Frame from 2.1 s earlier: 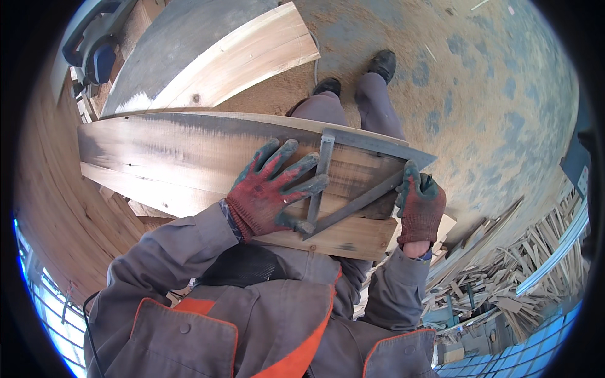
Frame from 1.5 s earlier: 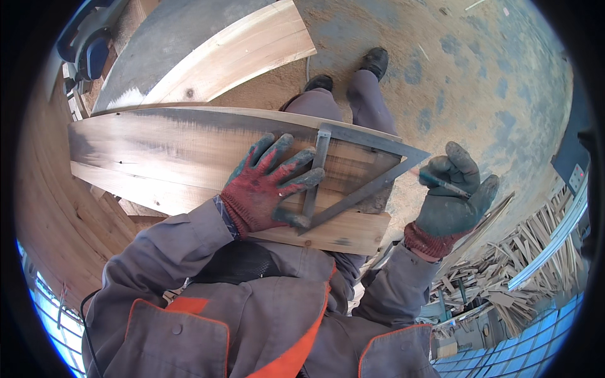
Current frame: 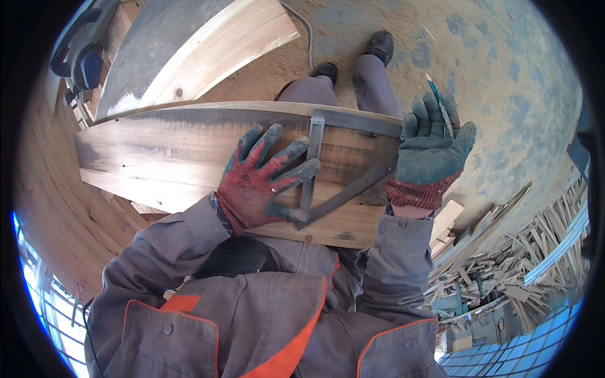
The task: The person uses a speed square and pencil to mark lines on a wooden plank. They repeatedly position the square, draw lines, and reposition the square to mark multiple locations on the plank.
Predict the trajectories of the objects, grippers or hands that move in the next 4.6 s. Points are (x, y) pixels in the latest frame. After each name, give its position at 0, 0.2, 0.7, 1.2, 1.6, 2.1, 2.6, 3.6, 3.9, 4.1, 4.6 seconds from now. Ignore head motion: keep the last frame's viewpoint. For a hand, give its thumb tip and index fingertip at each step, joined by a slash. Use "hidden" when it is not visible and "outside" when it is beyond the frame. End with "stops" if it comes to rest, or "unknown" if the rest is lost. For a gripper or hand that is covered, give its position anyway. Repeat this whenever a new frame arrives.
metal triangle square: (359, 185) (361, 185) (362, 186) (361, 187) (357, 190) (355, 191) (355, 193) (359, 196) (329, 192) (268, 170) (277, 128)
green pencil: (441, 106) (440, 106) (438, 105) (389, 87) (324, 76) (314, 76) (322, 72) (453, 247) (434, 261) (416, 273) (375, 275)
left hand: (301, 219)/(311, 167) (303, 219)/(313, 169) (302, 218)/(312, 166) (308, 219)/(319, 164) (310, 219)/(322, 162) (310, 218)/(321, 162) (309, 218)/(322, 162) (301, 212)/(308, 165) (285, 185)/(271, 152) (247, 119)/(249, 90) (257, 75)/(272, 53)
right hand: (475, 131)/(445, 104) (477, 132)/(446, 103) (476, 131)/(445, 102) (374, 91)/(369, 82) (321, 105)/(321, 88) (317, 104)/(313, 83) (326, 103)/(319, 83) (453, 242)/(464, 213) (431, 253)/(445, 233) (414, 269)/(429, 246) (365, 269)/(379, 257)

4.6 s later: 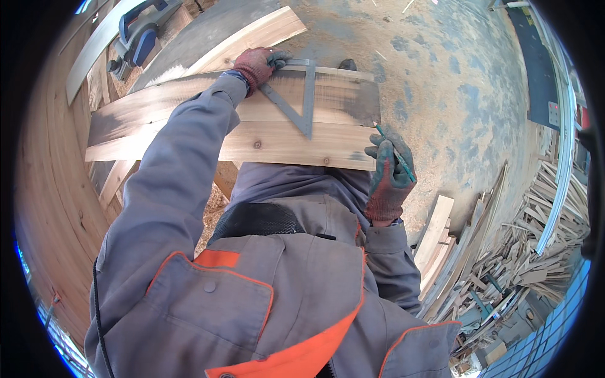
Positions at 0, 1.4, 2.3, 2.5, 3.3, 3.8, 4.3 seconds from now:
metal triangle square: (285, 109) (294, 115) (264, 62) (278, 99) (316, 115) (410, 203) (393, 208)
green pencil: (395, 152) (330, 87) (447, 171) hidden hidden hidden hidden
left hand: (273, 67)/(283, 53) (282, 72)/(290, 59) (223, 38)/(219, 32) (211, 76)/(212, 65) (300, 171)/(311, 169) (385, 175)/(387, 162) (336, 138)/(338, 150)
right hand: (385, 147)/(390, 131) (321, 87)/(328, 78) (453, 167)/(451, 155) (432, 168)/(429, 158) (408, 172)/(408, 164) (464, 175)/(441, 158) (426, 167)/(418, 165)

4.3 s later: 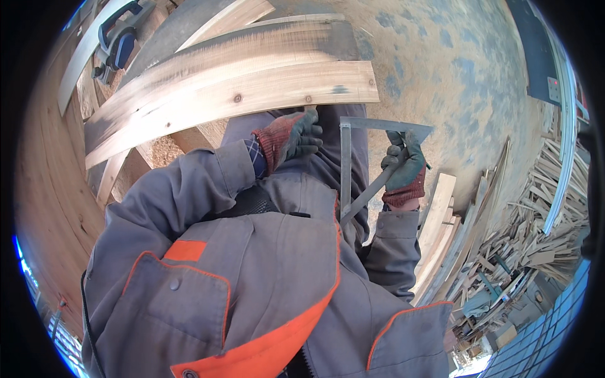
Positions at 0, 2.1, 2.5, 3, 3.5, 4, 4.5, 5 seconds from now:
metal triangle square: (381, 180) (388, 152) (389, 152) (382, 158) (379, 162) (383, 156) (270, 62) (317, 68)
green pencil: hidden hidden hidden (361, 82) (346, 89) (395, 65) (430, 140) hidden
left hand: (312, 110)/(317, 123) (332, 119)/(342, 114) (338, 123)/(343, 118) (342, 118)/(350, 113) (345, 117)/(352, 116) (346, 127)/(352, 117) (265, 22)/(260, 12) (259, 80)/(262, 76)
right hand: (413, 133)/(405, 132) (412, 111)/(403, 110) (430, 94)/(425, 88) (352, 88)/(354, 85) (338, 96)/(343, 91) (376, 69)/(378, 56) (445, 133)/(422, 122) (343, 119)/(335, 121)

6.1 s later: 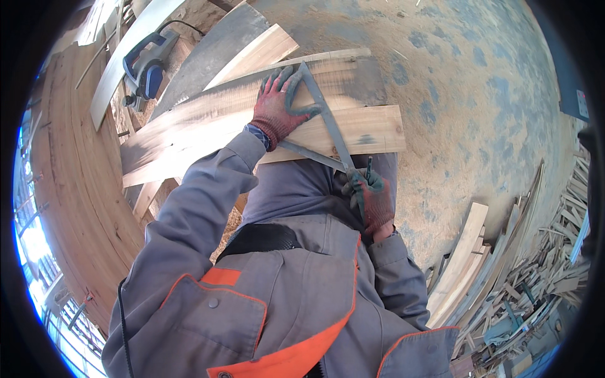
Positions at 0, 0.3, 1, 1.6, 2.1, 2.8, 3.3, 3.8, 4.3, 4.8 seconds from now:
metal triangle square: (328, 117) (326, 117) (327, 114) (334, 110) (334, 113) (339, 114) stops
green pencil: (369, 170) (369, 169) (371, 167) (376, 166) (375, 167) (385, 165) (386, 164) (386, 164) (427, 183) (386, 95)
left hand: (309, 114)/(295, 73) (309, 115)/(296, 76) (314, 115)/(302, 75) (325, 113)/(308, 73) (320, 112)/(306, 71) (326, 109)/(308, 67) unknown
right hand: (355, 177)/(348, 176) (354, 176)/(347, 177) (357, 171)/(350, 175) (359, 165)/(352, 170) (360, 168)/(352, 172) (369, 161)/(358, 165) (371, 160)/(359, 164) (371, 159)/(359, 164) (423, 171)/(404, 163) (380, 98)/(383, 90)

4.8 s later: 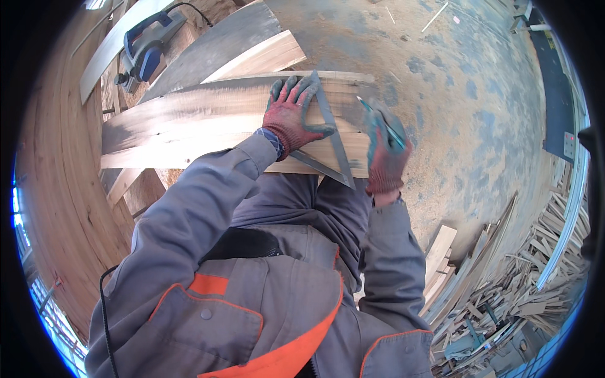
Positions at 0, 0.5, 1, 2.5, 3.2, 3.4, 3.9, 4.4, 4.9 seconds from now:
green pencil: (383, 123) (372, 115) (423, 169) (340, 100) (344, 93) (348, 96) (360, 134) (372, 182) (374, 192)
right hand: (376, 125)/(381, 117) (365, 118)/(368, 109) (426, 164)/(424, 153) (330, 101)/(335, 88) (330, 90)/(335, 84) (334, 96)/(339, 91) (349, 137)/(352, 128) (364, 185)/(365, 173) (365, 194)/(367, 179)

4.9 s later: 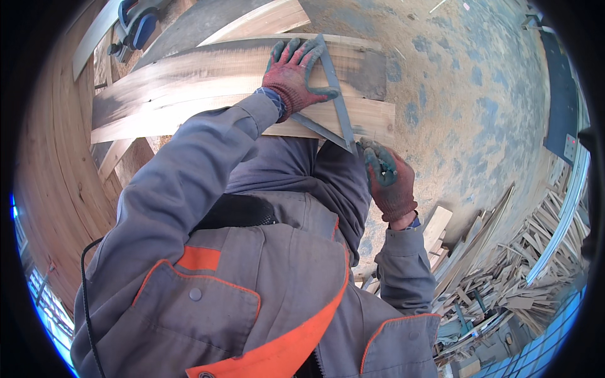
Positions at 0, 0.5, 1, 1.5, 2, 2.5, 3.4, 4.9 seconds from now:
metal triangle square: (338, 97) (339, 99) (338, 99) (339, 99) (329, 109) (396, 129) (399, 157) (473, 189)
green pencil: (377, 162) (374, 160) (375, 166) (377, 163) (355, 151) (401, 179) (395, 193) (446, 224)
wide wooden plank with dark stain: (240, 89) (240, 89) (240, 89) (240, 89) (240, 89) (240, 84) (239, 66) (240, 93)
left hand: (326, 96)/(316, 48) (329, 96)/(314, 47) (328, 96)/(313, 47) (328, 95)/(314, 47) (311, 113)/(304, 63) (275, 153)/(272, 104) (297, 98)/(302, 69) (261, 129)/(282, 103)
right hand: (367, 164)/(370, 147) (364, 163)/(369, 146) (368, 166)/(370, 153) (371, 163)/(372, 151) (345, 160)/(338, 159) (391, 178)/(376, 180) (394, 184)/(383, 178) (444, 217)/(427, 203)

